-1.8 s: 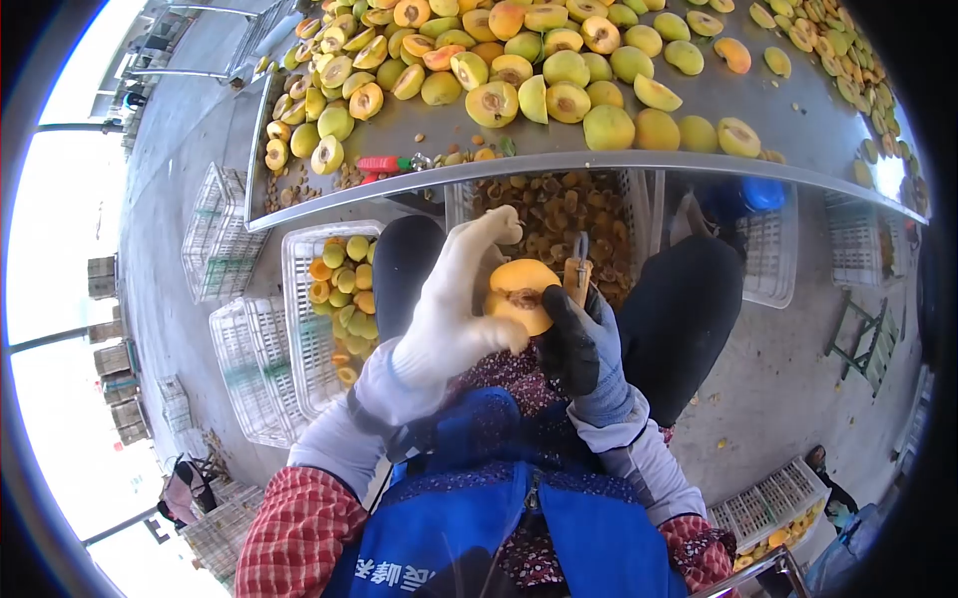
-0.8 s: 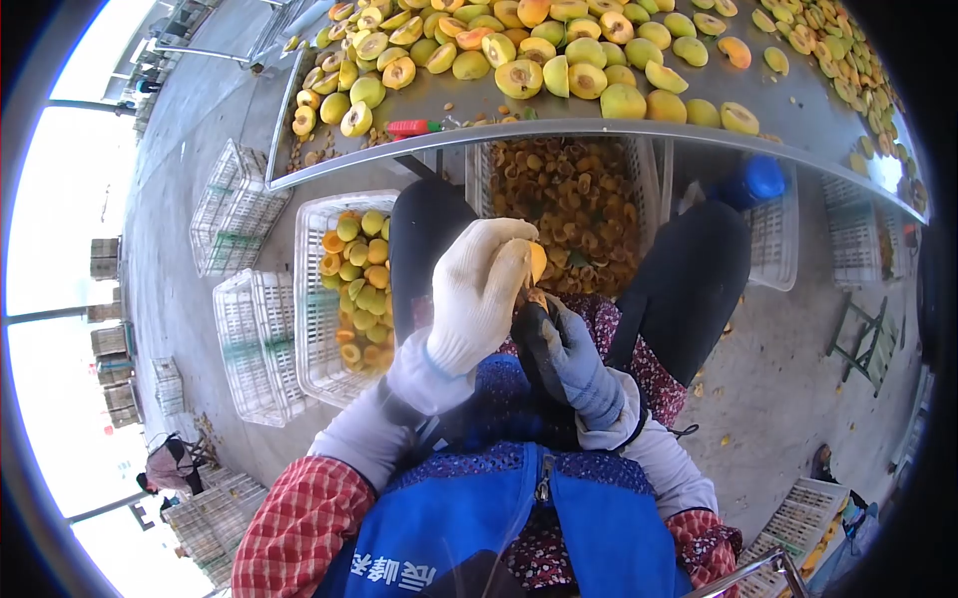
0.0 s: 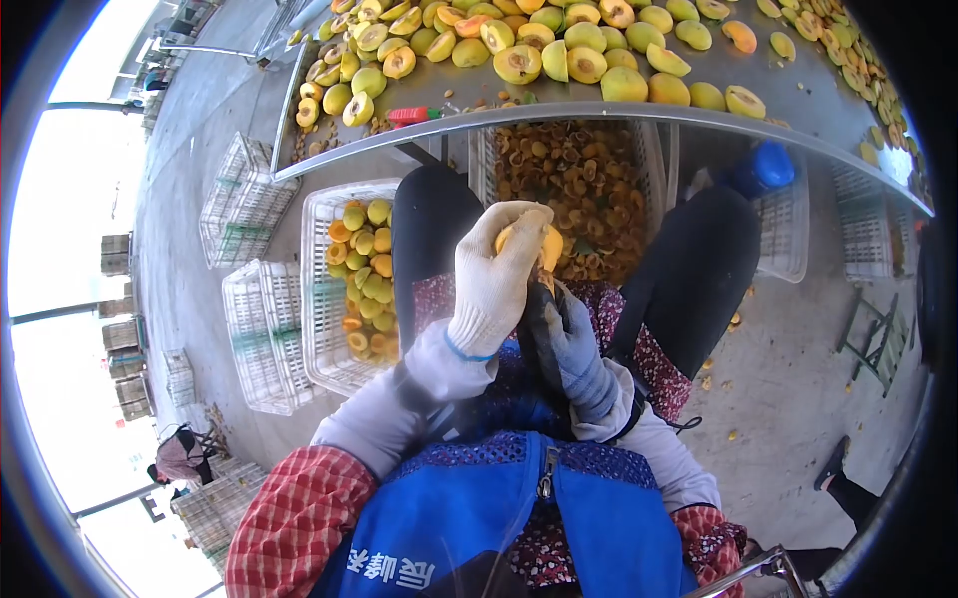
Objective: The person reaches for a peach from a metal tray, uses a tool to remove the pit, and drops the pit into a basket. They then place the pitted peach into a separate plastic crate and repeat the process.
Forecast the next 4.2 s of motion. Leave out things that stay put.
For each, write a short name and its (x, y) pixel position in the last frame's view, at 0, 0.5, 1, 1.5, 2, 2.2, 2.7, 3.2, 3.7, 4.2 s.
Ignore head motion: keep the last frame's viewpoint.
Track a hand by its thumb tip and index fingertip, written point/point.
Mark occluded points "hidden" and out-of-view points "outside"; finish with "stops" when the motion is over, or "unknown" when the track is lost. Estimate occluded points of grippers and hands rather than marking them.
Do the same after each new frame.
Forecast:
wooden-handled pitting tool: (546, 281) (545, 288) (557, 283) (549, 287) (570, 268) (557, 276) (572, 238) (569, 216) (542, 244) (531, 287)
orange peach half: (533, 247) (540, 253) (538, 245) (562, 257) (483, 242) (354, 239) hidden hidden hidden hidden
yellow-green peach half: (518, 64) (518, 64) (518, 64) (518, 64) (518, 64) (518, 64) (523, 57) (527, 195) (495, 234) (506, 248)
left hand: (539, 223)/(545, 220) (545, 229)/(553, 236) (538, 237)/(543, 220) (560, 221)/(578, 232) (435, 198)/(493, 219) (320, 220)/(353, 205) (535, 65)/(503, 48) (532, 224)/(535, 151) (470, 211)/(496, 194) (512, 241)/(528, 228)
right hand: (527, 309)/(528, 274) (526, 329)/(519, 290) (542, 308)/(548, 273) (544, 307)/(515, 310) (593, 256)/(562, 286) (576, 263)/(548, 296) (587, 226)/(557, 256) (581, 203)/(554, 238) (536, 271)/(539, 258) (523, 321)/(521, 281)

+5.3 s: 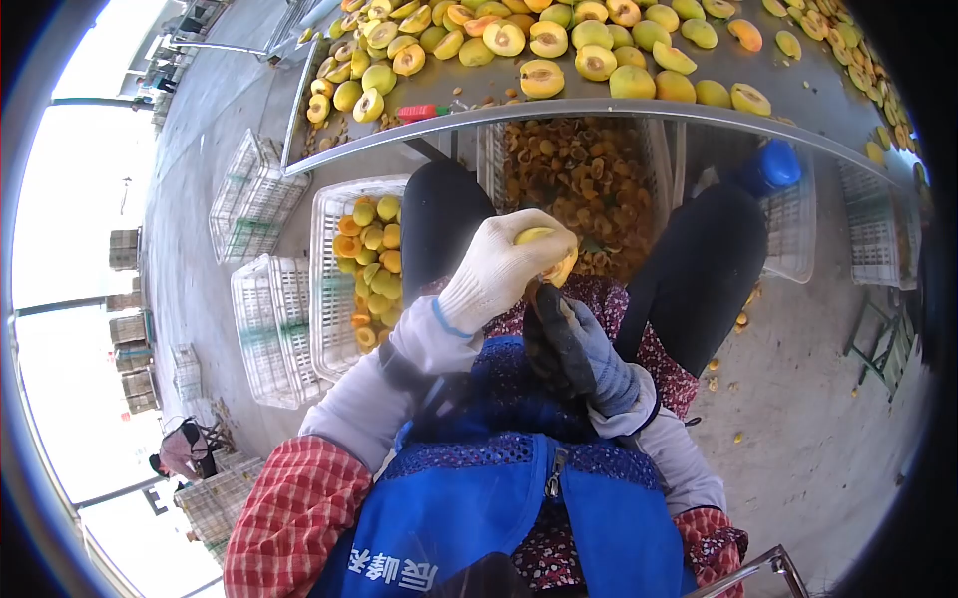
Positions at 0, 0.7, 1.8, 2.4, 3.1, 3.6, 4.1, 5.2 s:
wooden-handled pitting tool: (540, 290) (547, 295) (617, 206) (552, 248) (553, 276) (549, 279) (555, 285) (520, 290)
yellow-green peach half: (542, 79) (542, 79) (553, 113) (534, 219) (529, 234) (544, 248) (547, 250) (528, 249)
left hand: (560, 247)/(565, 246) (525, 207)/(551, 219) (573, 94)/(555, 83) (528, 196)/(544, 195) (555, 223)/(554, 216) (550, 230)/(556, 234) (558, 233)/(568, 231) (498, 214)/(530, 222)
right hand: (552, 294)/(528, 323) (577, 279)/(551, 333) (619, 219)/(596, 213) (545, 273)/(558, 261) (534, 316)/(530, 284) (543, 302)/(530, 297) (558, 292)/(535, 314) (542, 272)/(512, 310)

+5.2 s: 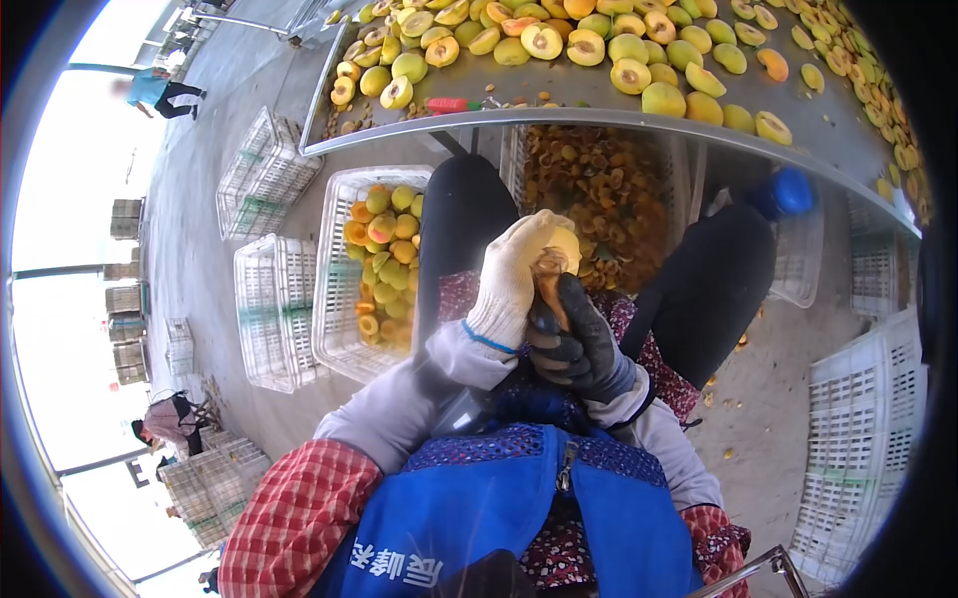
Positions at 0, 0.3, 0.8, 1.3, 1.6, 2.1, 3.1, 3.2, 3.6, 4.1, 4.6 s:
wooden-handled pitting tool: (549, 292) (550, 293) (570, 280) (592, 236) (600, 229) (615, 200) (572, 225) (588, 218) (574, 227) (553, 251) (547, 271)
yellow-green peach half: (557, 251) (517, 247) hidden hidden hidden hidden hidden hidden hidden hidden hidden
pale yellow peach half: hidden hidden hidden hidden (422, 33) (494, 59) (513, 214) (519, 242) (526, 229) (532, 229) (538, 233)
left hand: (534, 215)/(563, 226) (502, 205)/(527, 215) (340, 221)/(338, 223) (411, 26)/(388, 17) (429, 29)/(417, 27) (506, 55)/(492, 43) (514, 197)/(515, 172) (508, 200)/(535, 190) (504, 199)/(540, 206) (517, 203)/(540, 208) (533, 212)/(548, 218)
right hand: (571, 276)/(540, 310) (564, 266)/(539, 312) (588, 263)/(554, 294) (606, 226)/(575, 245) (612, 219)/(581, 232) (637, 191)/(591, 210) (585, 223)/(560, 223) (559, 230)/(563, 217) (555, 248)/(560, 230) (550, 276)/(559, 244) (536, 296)/(548, 270)

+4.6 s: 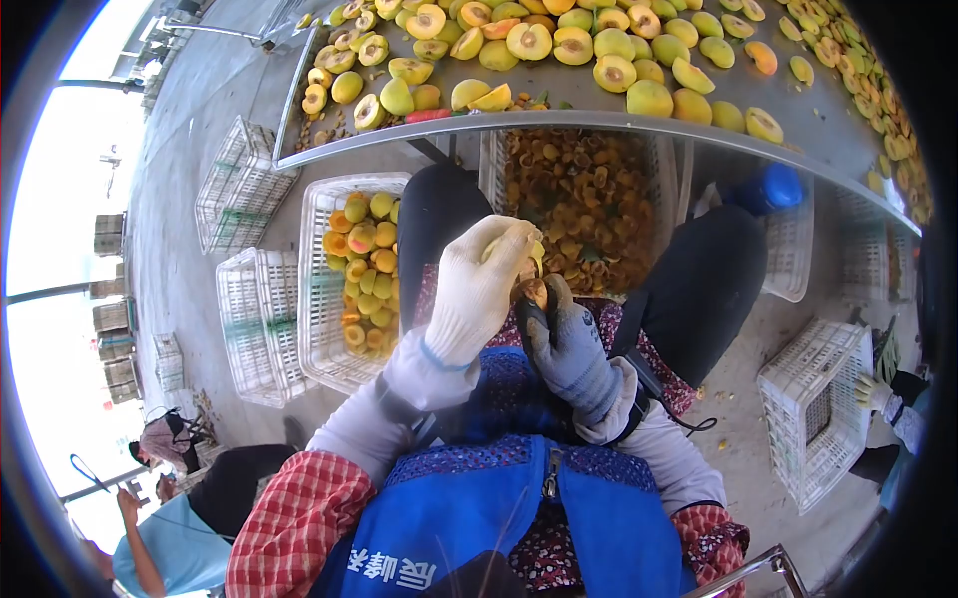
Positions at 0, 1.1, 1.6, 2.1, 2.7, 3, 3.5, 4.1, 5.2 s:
wooden-handled pitting tool: (534, 292) (553, 286) (555, 309) (544, 333) (562, 305) (549, 273) (590, 244) (588, 242) (559, 292)
pale yellow peach half: (524, 254) (546, 252) (561, 266) (557, 288) (404, 263) hidden hidden hidden hidden
yellow-orange peach half: (493, 99) (493, 99) (493, 99) (493, 99) (493, 99) (493, 99) (512, 134) (550, 214) (532, 281)
left hand: (518, 232)/(533, 237) (560, 234)/(561, 238) (570, 250)/(578, 257) (564, 268)/(578, 263) (368, 234)/(405, 236) (400, 182)/(393, 172) (482, 104)/(465, 90) (511, 237)/(547, 203) (515, 247)/(536, 231)
right hand: (524, 318)/(536, 290) (533, 311)/(525, 291) (569, 311)/(544, 314) (558, 323)/(531, 350) (581, 284)/(550, 320) (573, 268)/(535, 302) (611, 229)/(569, 256) (608, 227)/(567, 251) (561, 322)/(561, 307)

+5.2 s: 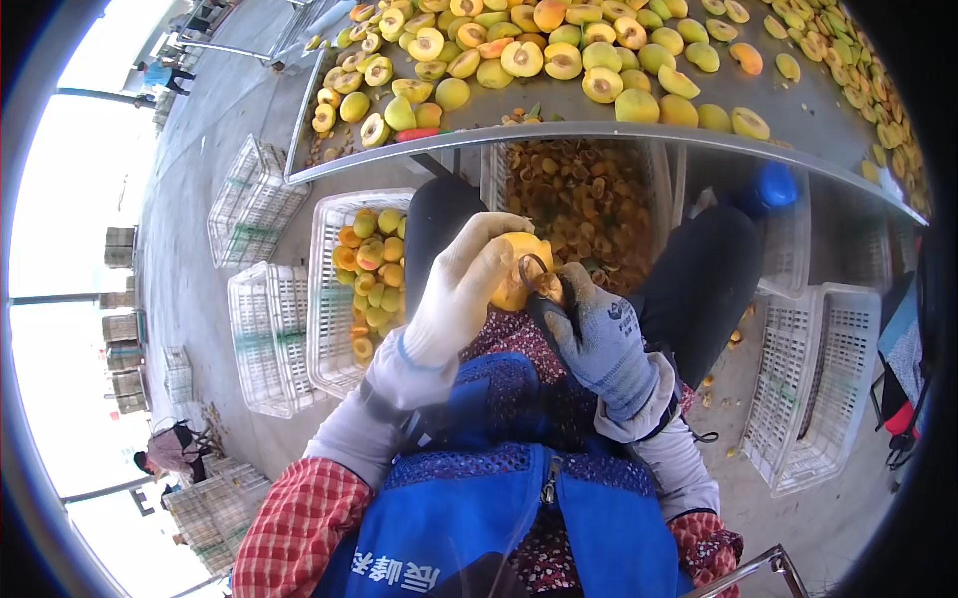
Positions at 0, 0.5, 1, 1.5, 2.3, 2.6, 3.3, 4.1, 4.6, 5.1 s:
wooden-handled pitting tool: (545, 283) (542, 313) (552, 318) (556, 312) (548, 306) (544, 308) (545, 311) (529, 303) (564, 297) (574, 262)
yellow-orange peach half: (518, 271) (543, 281) (545, 283) (546, 279) (525, 281) (532, 282) (532, 277) (527, 263) (366, 217) hidden
left hand: (500, 240)/(522, 228) (527, 256)/(543, 255) (551, 267)/(556, 262) (552, 257)/(559, 252) (505, 239)/(539, 239) (518, 259)/(538, 255) (548, 269)/(551, 254) (502, 228)/(534, 249) (375, 210)/(363, 205) (471, 94)/(450, 83)
right hand: (547, 311)/(547, 296) (525, 341)/(544, 318) (527, 349)/(547, 314) (532, 337)/(545, 301) (545, 328)/(559, 300) (535, 330)/(551, 303) (525, 341)/(525, 311) (546, 289)/(522, 307) (571, 272)/(537, 285) (578, 236)/(551, 256)

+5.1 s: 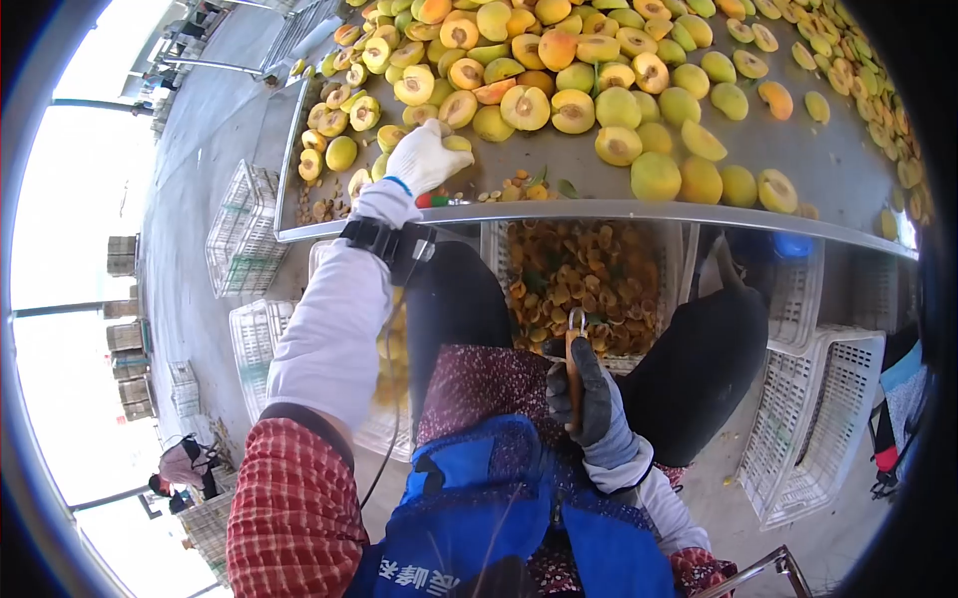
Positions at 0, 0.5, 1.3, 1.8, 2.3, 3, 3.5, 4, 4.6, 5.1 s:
wooden-handled pitting tool: (575, 366) (549, 353) (571, 420) (538, 413) (547, 411) (539, 447) (555, 412) (565, 372) (529, 362) (536, 389)
yellow peach half: (455, 147) (530, 341) (505, 391) (523, 398) (539, 405) (547, 409) (377, 347) hidden hidden hidden
golden peach half: (424, 179) (424, 179) (424, 179) (424, 179) (424, 179) (424, 179) (424, 179) (440, 163) (512, 348) (516, 384)
left hand: (466, 155)/(442, 137) (499, 323)/(549, 301) (487, 370)/(518, 354) (510, 383)/(529, 372) (539, 392)/(546, 381) (542, 391)/(560, 387) (363, 332)/(373, 318) (450, 177)/(436, 163) (489, 337)/(513, 303) (503, 402)/(509, 346)
right hand: (581, 344)/(552, 355) (546, 380)/(560, 349) (546, 447)/(565, 417) (528, 444)/(536, 412) (544, 446)/(529, 413) (558, 433)/(530, 461) (578, 392)/(548, 425) (582, 358)/(546, 385) (525, 393)/(535, 367) (517, 423)/(528, 385)

